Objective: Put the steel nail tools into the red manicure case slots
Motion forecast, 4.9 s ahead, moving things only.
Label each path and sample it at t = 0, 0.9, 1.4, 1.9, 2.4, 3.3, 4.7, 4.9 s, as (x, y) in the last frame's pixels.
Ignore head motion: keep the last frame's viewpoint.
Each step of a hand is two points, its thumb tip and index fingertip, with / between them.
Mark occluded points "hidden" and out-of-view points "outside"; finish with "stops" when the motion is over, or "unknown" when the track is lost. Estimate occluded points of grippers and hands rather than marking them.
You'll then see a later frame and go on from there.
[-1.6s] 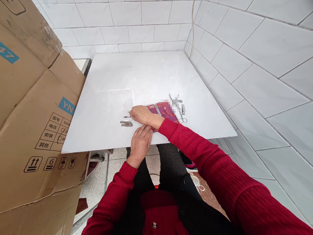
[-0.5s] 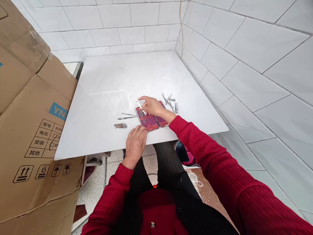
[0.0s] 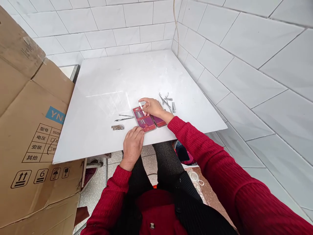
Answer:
flat steel nail file: (143, 108) (143, 110) (143, 113) (144, 114) stops
thin steel pick: (126, 116) (126, 116) (126, 116) (126, 116) (126, 116) (126, 116) (143, 106) (143, 108)
right hand: (144, 110)/(138, 102) (143, 109)/(138, 104) (146, 107)/(141, 109) (150, 122)/(148, 120) (149, 121)/(148, 121) (145, 112)/(143, 114) (144, 108)/(140, 100) (144, 109)/(139, 103)

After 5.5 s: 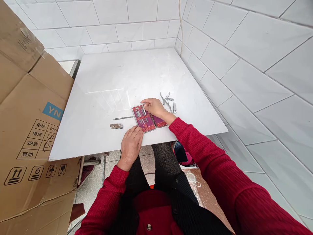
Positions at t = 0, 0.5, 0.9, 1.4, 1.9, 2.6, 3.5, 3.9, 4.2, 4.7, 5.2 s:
pointed steel cuticle tool: (123, 118) (123, 118) (123, 118) (121, 120) (120, 121) (143, 106) (144, 107) (145, 108) (145, 109) (146, 111) (147, 112)
right hand: (145, 108)/(140, 105) (146, 109)/(142, 109) (133, 114)/(133, 116) (127, 117)/(126, 119) (127, 118)/(124, 119) (143, 105)/(140, 99) (146, 106)/(140, 99) (147, 101)/(141, 100) (148, 100)/(141, 101) (148, 103)/(141, 105) (148, 104)/(142, 106)

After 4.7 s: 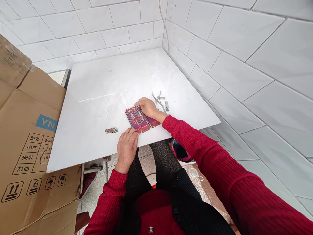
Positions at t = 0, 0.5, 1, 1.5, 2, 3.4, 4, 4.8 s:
steel nail clipper: (112, 132) (112, 132) (112, 132) (112, 132) (111, 133) hidden (144, 126) (140, 132)
left hand: (138, 136)/(140, 134) (138, 136)/(140, 134) (137, 137)/(140, 134) (137, 138)/(139, 135) (137, 139)/(138, 141) (136, 138)/(140, 135) (137, 138)/(140, 134) (137, 138)/(139, 132)
right hand: (141, 105)/(134, 107) (141, 106)/(135, 108) (143, 126)/(139, 127) (132, 129)/(130, 131) (115, 130)/(118, 132) (121, 128)/(121, 126) (148, 126)/(148, 127) (143, 131)/(144, 132)

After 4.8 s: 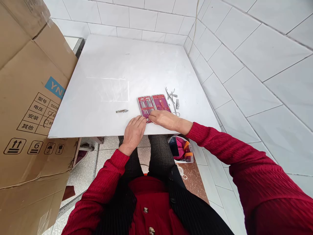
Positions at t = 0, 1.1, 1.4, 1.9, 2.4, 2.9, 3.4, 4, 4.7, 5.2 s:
steel nail clipper: (122, 111) (120, 112) (122, 114) (121, 114) (122, 115) (122, 116) (121, 117) (121, 115) (152, 115) (149, 117)
left hand: (146, 125)/(148, 120) (145, 125)/(146, 125) (145, 126)/(147, 125) (145, 126)/(148, 122) (145, 126)/(147, 124) (145, 126)/(145, 127) (145, 126)/(146, 127) (144, 126)/(145, 127) (146, 125)/(149, 121) (146, 125)/(149, 121)
right hand: (152, 120)/(152, 121) (124, 111)/(125, 114) (125, 114)/(124, 113) (125, 114)/(125, 114) (123, 113)/(125, 115) (124, 116)/(125, 116) (123, 115)/(126, 117) (125, 117)/(123, 117) (156, 114)/(156, 115) (151, 116)/(151, 117)

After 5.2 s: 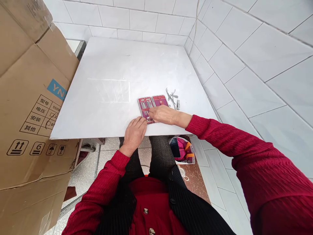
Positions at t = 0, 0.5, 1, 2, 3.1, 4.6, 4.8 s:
left hand: (146, 126)/(149, 122) (147, 125)/(149, 120) (149, 123)/(149, 117) (149, 119)/(150, 117) (147, 94)/(147, 98) stops
right hand: (151, 117)/(151, 117) (150, 117)/(147, 118) (152, 116)/(147, 116) (155, 118)/(152, 115) (174, 94)/(175, 99) (177, 98)/(175, 101) (174, 98)/(173, 100)

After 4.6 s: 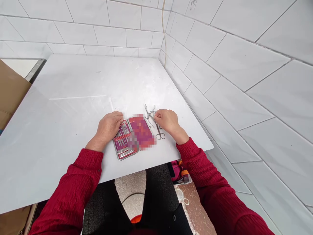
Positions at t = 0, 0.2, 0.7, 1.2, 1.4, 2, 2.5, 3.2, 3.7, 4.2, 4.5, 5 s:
slim steel cuticle pusher: (150, 123) (150, 123) (150, 123) (150, 123) (150, 123) (150, 123) (150, 123) (150, 123) (141, 120) (137, 124) (140, 128) (144, 122)
left hand: (121, 119)/(124, 123) (121, 119)/(124, 123) (121, 119)/(125, 121) (121, 120)/(125, 122) (121, 120)/(125, 122) (121, 119)/(125, 121) (121, 119)/(125, 122) (121, 119)/(125, 122) (130, 118)/(131, 113) (136, 120)/(135, 125) (138, 120)/(137, 122) (124, 119)/(126, 116)
right hand: (158, 118)/(156, 121) (155, 117)/(155, 119) (154, 114)/(155, 117) (155, 118)/(155, 120) (156, 116)/(156, 119) (158, 115)/(156, 117) (149, 116)/(153, 120) (148, 116)/(152, 116) (142, 121)/(140, 119) (139, 126)/(137, 126) (137, 125)/(139, 126) (142, 122)/(139, 115)

